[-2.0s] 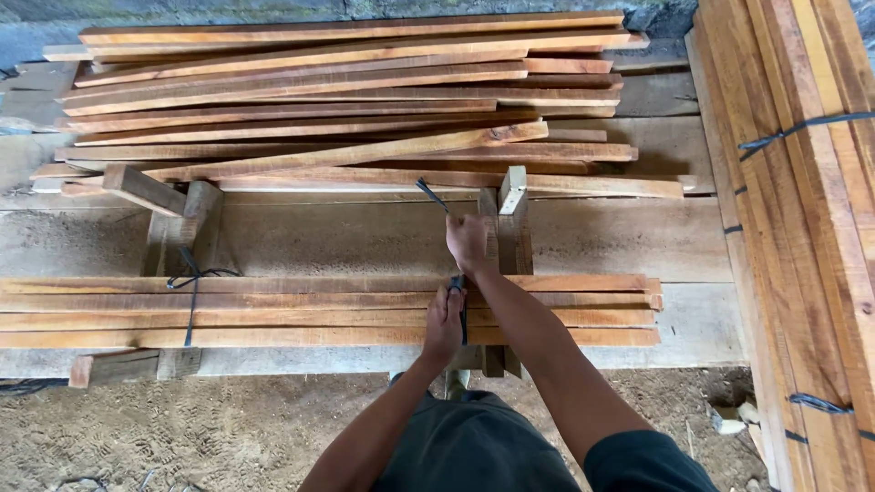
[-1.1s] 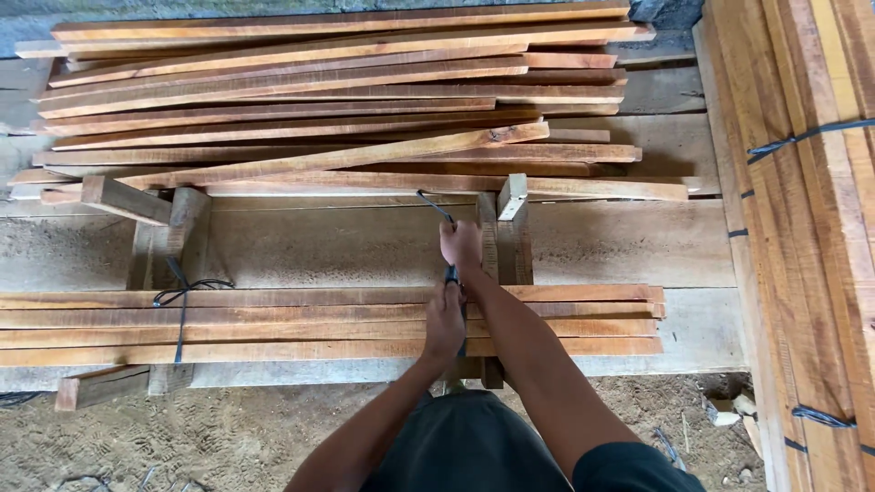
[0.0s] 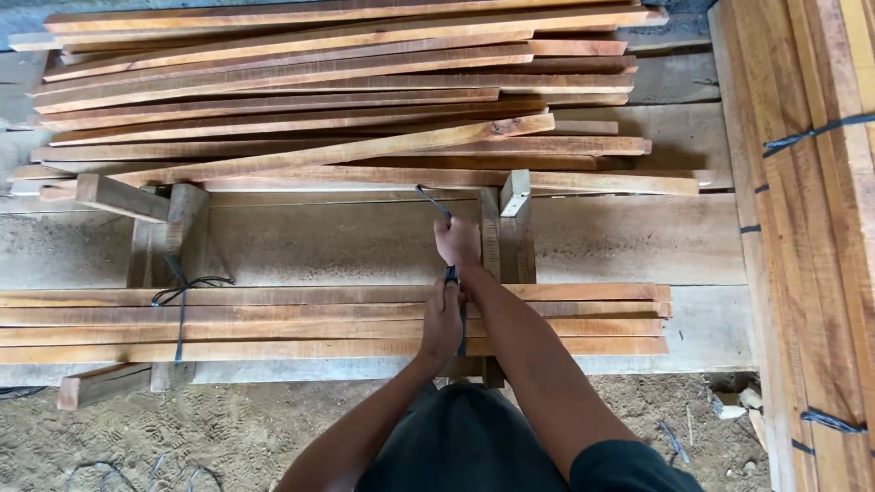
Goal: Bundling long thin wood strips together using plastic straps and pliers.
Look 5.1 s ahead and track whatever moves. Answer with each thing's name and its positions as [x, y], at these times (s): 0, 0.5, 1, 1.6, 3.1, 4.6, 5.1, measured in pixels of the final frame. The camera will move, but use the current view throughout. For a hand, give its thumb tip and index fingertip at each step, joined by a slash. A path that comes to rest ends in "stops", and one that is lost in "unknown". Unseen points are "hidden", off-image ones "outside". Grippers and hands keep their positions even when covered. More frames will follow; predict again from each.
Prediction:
black plastic strap: [454, 279] [457, 298] [452, 282] [459, 298] [461, 285] [467, 301] [467, 296]
left hand: [454, 282]/[445, 278] [448, 296]/[462, 304] [447, 280]/[456, 297] [449, 295]/[463, 304] [457, 286]/[465, 295] [448, 283]/[445, 271] [463, 279]/[459, 289]
right hand: [438, 223]/[449, 240] [438, 223]/[445, 244] [440, 228]/[453, 246] [434, 231]/[446, 247] [441, 220]/[449, 236] [475, 308]/[472, 302] [476, 307]/[471, 299]

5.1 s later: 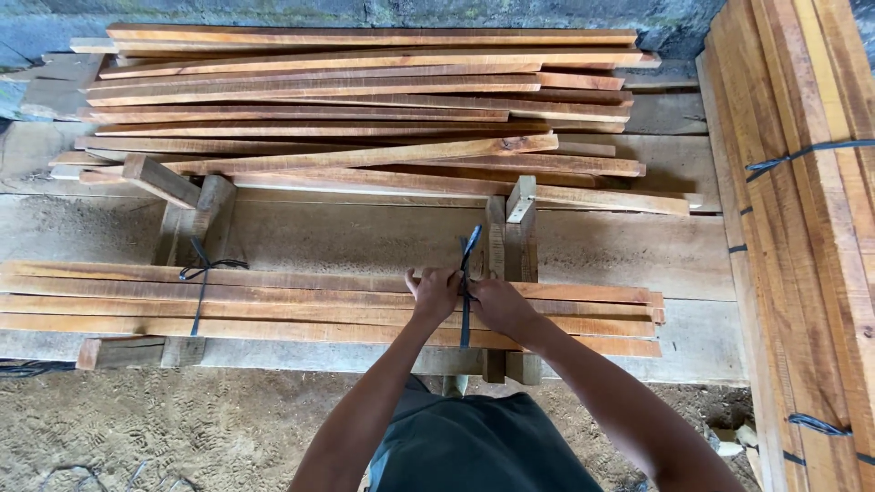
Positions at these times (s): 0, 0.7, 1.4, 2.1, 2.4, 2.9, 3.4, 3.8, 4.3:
left hand: [461, 274]/[458, 286] [473, 266]/[477, 284] [470, 278]/[462, 273] [465, 275]/[457, 277] [464, 278]/[455, 277] [469, 285]/[448, 261] [459, 281]/[452, 264] [456, 283]/[443, 274] [464, 284]/[448, 280]
right hand: [472, 297]/[469, 292] [520, 277]/[508, 282] [448, 231]/[445, 228] [466, 280]/[462, 274] [467, 287]/[463, 282] [467, 282]/[465, 282] [464, 278]/[466, 282] [461, 277]/[460, 277] [465, 275]/[466, 283]

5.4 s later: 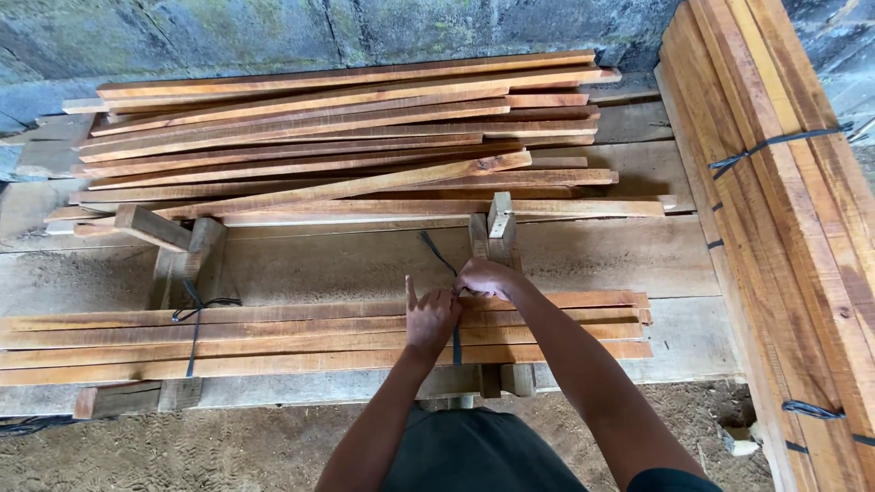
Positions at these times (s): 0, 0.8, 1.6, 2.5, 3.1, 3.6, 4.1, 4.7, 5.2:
bundle of long thin wood strips: [323, 336] [323, 336] [323, 336] [323, 336] [323, 336] [340, 330] [330, 336] [311, 332] [310, 333]
black plastic strap: [457, 295] [457, 296] [459, 294] [457, 289] [454, 291] [412, 318] stops
left hand: [451, 298]/[449, 301] [461, 302]/[448, 307] [446, 303]/[447, 306] [458, 314]/[458, 319] [458, 301]/[447, 322] [412, 295]/[407, 293] [378, 319]/[364, 290] [258, 356]/[242, 313] [237, 358]/[249, 325]
right hand: [458, 290]/[464, 293] [456, 281]/[460, 282] [458, 280]/[459, 279] [440, 263]/[455, 272] [446, 268]/[453, 272] [434, 272]/[448, 276] [425, 302]/[438, 283] [404, 376]/[422, 313] [445, 357]/[420, 314]

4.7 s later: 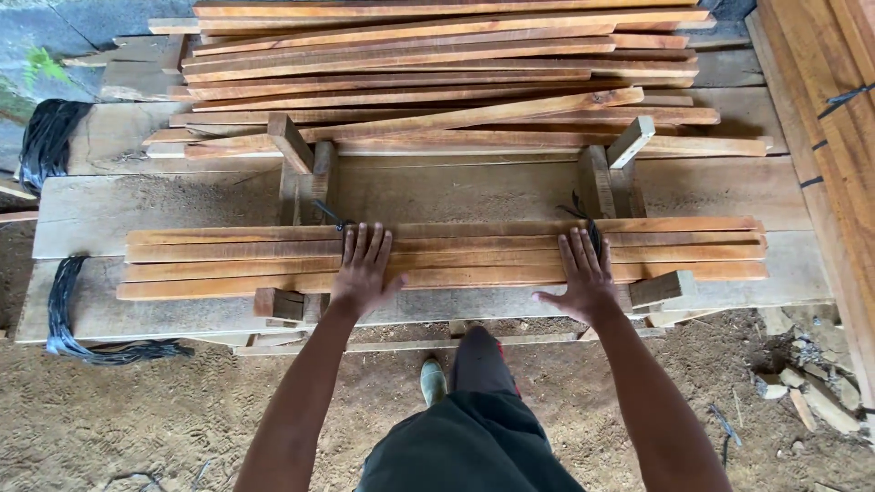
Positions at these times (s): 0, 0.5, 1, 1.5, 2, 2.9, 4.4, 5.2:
bundle of long thin wood strips: [446, 256] [437, 260] [445, 247] [455, 209] [458, 216] stops
black plastic strap: [592, 235] [592, 235] [599, 220] hidden hidden [612, 199] [617, 197] [620, 202]
left hand: [405, 272]/[391, 231] [367, 281]/[394, 244] [374, 273]/[402, 224] [369, 222]/[371, 180] [364, 232]/[370, 190] [376, 233]/[376, 192] [379, 228]/[380, 194] [433, 232]/[431, 198]
right hand: [538, 296]/[561, 236] [567, 283]/[556, 238] [580, 272]/[561, 221] [581, 224]/[583, 185] [566, 232]/[568, 193] [525, 227]/[528, 186] [518, 223]/[534, 194] [474, 230]/[496, 204]

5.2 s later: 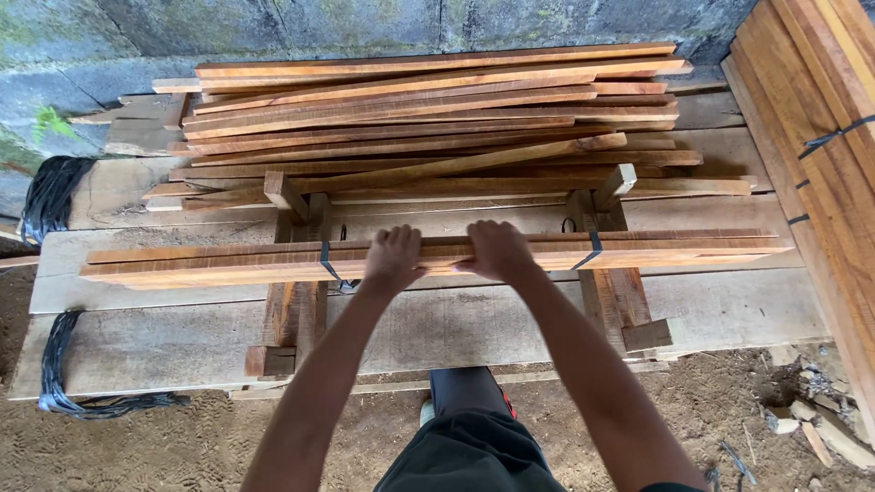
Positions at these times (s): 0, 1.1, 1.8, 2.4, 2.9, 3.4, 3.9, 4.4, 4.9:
black plastic strap: [595, 246] hidden hidden [571, 241] hidden hidden hidden hidden [573, 241]
left hand: [416, 273]/[412, 240] [354, 273]/[344, 243] [513, 264]/[512, 232] [517, 266]/[512, 235] [577, 270]/[569, 232] [600, 259]/[601, 226] [601, 260]/[602, 228] [588, 262]/[571, 238] [446, 268]/[442, 238]
right hand: [456, 271]/[478, 244] [553, 264]/[566, 242] [549, 260]/[557, 238] [674, 256]/[675, 234] [670, 255]/[671, 231] [727, 254]/[720, 227] [712, 257]/[721, 228] [656, 259]/[662, 238] [654, 261]/[660, 235]

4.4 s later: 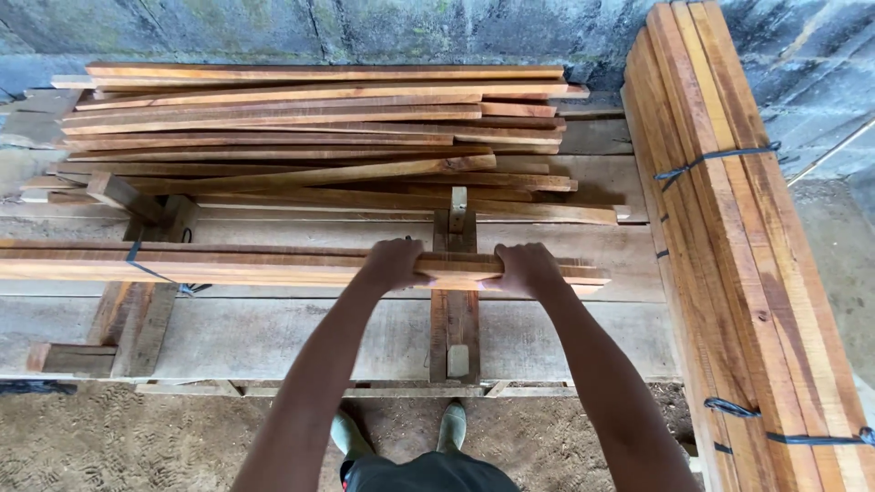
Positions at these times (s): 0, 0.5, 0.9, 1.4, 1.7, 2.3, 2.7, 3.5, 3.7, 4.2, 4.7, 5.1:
bundle of long thin wood strips: [267, 265] [265, 258] [267, 260] [276, 265] [270, 263] [275, 259] [280, 264] [262, 267] [251, 266] [218, 265] [181, 266] [202, 271]
black plastic strap: hidden [417, 260] [417, 268] [420, 265] [419, 263] [414, 259] [418, 262] [355, 266] [331, 264] [280, 266] [226, 267] [243, 273]
left hand: [426, 283]/[415, 257] [294, 276]/[288, 245] [302, 274]/[293, 244] [305, 276]/[299, 247] [303, 272]/[296, 244] [298, 269]/[291, 244] [255, 276]/[247, 244] [180, 272]/[179, 234] [162, 268]/[160, 234] [37, 270]/[15, 236] outside outside
right hand: [484, 286]/[502, 265] [487, 288]/[504, 263] [393, 289]/[404, 237] [340, 284]/[362, 258] [343, 282]/[363, 255] [343, 281]/[361, 253] [345, 283]/[363, 255] [173, 274]/[198, 248] [163, 272]/[186, 248] [159, 273]/[180, 248] [151, 274]/[181, 246] [12, 273]/[77, 250]

